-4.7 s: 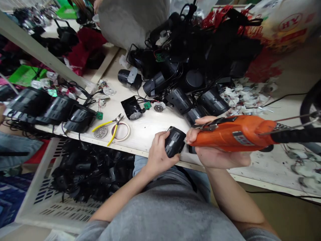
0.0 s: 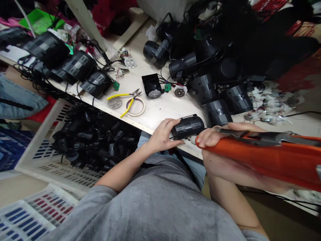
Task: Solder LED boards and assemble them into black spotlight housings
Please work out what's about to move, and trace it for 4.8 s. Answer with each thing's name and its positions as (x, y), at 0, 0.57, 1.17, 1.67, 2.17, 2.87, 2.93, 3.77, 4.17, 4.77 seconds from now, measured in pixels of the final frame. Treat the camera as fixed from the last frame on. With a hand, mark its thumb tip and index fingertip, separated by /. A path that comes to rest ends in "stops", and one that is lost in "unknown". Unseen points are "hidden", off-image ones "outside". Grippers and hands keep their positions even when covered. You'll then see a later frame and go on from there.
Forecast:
orange electric screwdriver: (266, 155) (266, 150) outside outside outside outside stops
black curved housing cover: (188, 127) (187, 127) (186, 124) (184, 124) (184, 123) (184, 123) (184, 123) (186, 122) (209, 111) (234, 98)
black housing base shell: (188, 132) (187, 130) (187, 128) (184, 128) (183, 126) (182, 126) (182, 126) (183, 125) (182, 123) (186, 123)
left hand: (184, 143)/(181, 121) (183, 139)/(181, 122) (188, 135)/(176, 121) (184, 135)/(176, 118) (184, 135)/(175, 117) (176, 135)/(175, 119) (176, 135)/(175, 119) (176, 134)/(175, 119) (185, 135)/(175, 118) (192, 139)/(176, 121)
right hand: (291, 181)/(233, 129) (224, 139)/(216, 128) outside outside outside (176, 132)/(188, 111) (176, 132)/(187, 111) (177, 130)/(186, 111) (196, 123)/(215, 98) (215, 107)/(235, 90)

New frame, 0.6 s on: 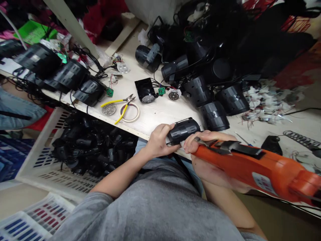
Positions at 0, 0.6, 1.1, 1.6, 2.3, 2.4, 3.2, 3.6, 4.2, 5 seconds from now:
orange electric screwdriver: (253, 167) outside outside outside outside stops
black curved housing cover: (183, 131) (182, 128) (180, 128) (179, 126) (180, 127) (180, 127) (181, 126) (203, 115) (229, 100) (232, 99)
black housing base shell: (183, 135) (182, 132) (180, 132) (179, 130) (177, 130) (178, 131) (179, 130) (177, 127) (181, 127) (180, 126)
left hand: (179, 144)/(175, 127) (184, 140)/(171, 126) (180, 139)/(170, 122) (180, 139)/(170, 122) (172, 139)/(170, 124) (172, 139)/(170, 124) (171, 138)/(170, 123) (181, 140)/(170, 123) (188, 143)/(171, 125) (184, 139)/(171, 124)
right hand: (213, 151)/(205, 138) outside outside outside (172, 137)/(182, 115) (172, 136)/(182, 115) (173, 135)/(180, 115) (190, 128)/(207, 102) (210, 111)/(228, 92) (186, 129)/(186, 134)

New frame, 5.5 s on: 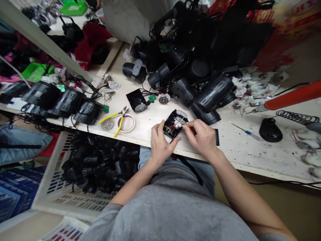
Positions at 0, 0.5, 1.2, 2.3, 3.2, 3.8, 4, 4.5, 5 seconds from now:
white LED board module with wires: (179, 123) (179, 121) (207, 131) (207, 137) stops
grey and black soldering iron: (314, 127) (314, 127) (314, 127) (314, 127) (314, 127) outside outside (276, 209) (262, 198)
black power cord with plug: hidden hidden (189, 149) (154, 132) stops
left hand: (180, 136)/(164, 120) (181, 138)/(165, 122) (187, 155)/(181, 155) (197, 157)/(200, 155) (202, 148)/(205, 143) (203, 148)/(205, 142) (203, 147)/(203, 142) (204, 144)/(203, 143) (206, 147)/(206, 147)
right hand: (185, 125)/(187, 130) (185, 124)/(188, 129) (213, 136)/(215, 140) (216, 147)/(213, 149) (298, 145)/outside outside (319, 156)/outside (238, 179)/(246, 175) (227, 169)/(234, 166)

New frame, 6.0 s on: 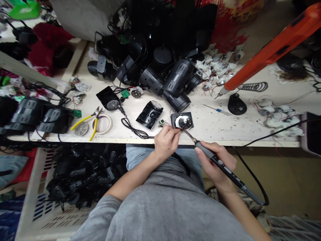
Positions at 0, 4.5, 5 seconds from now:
orange electric screwdriver: (273, 48) (273, 48) (259, 62)
grey and black soldering iron: (221, 164) (260, 67) (260, 67)
left hand: (179, 131)/(180, 131) (241, 183)/(220, 174) (176, 120)/(179, 112)
right hand: (197, 147)/(201, 144) (224, 115)/(233, 112) (226, 75)/(251, 62)

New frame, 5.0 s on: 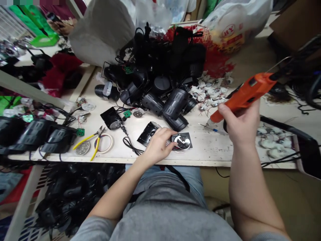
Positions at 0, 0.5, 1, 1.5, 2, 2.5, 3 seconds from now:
orange electric screwdriver: (244, 96) (258, 121) (267, 129) (260, 135) (253, 141) (250, 138) (251, 129)
left hand: (176, 142)/(178, 135) (185, 150)/(186, 135) (191, 152)/(184, 137) (188, 149)/(184, 137) stops
right hand: (218, 106)/(238, 96) (282, 132)/(236, 110) (309, 142)/(230, 116) unknown

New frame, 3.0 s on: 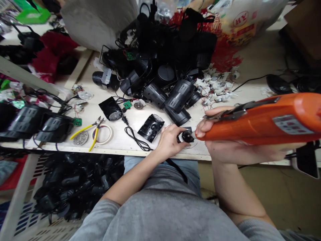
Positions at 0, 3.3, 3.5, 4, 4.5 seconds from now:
orange electric screwdriver: (263, 124) hidden (276, 121) (294, 119) (295, 126)
round black lens disc: (188, 137) (105, 148) stops
left hand: (189, 144)/(187, 132) (119, 140)/(109, 138) (176, 132)/(176, 130) (208, 131)/(206, 132) (191, 145)/(190, 134)

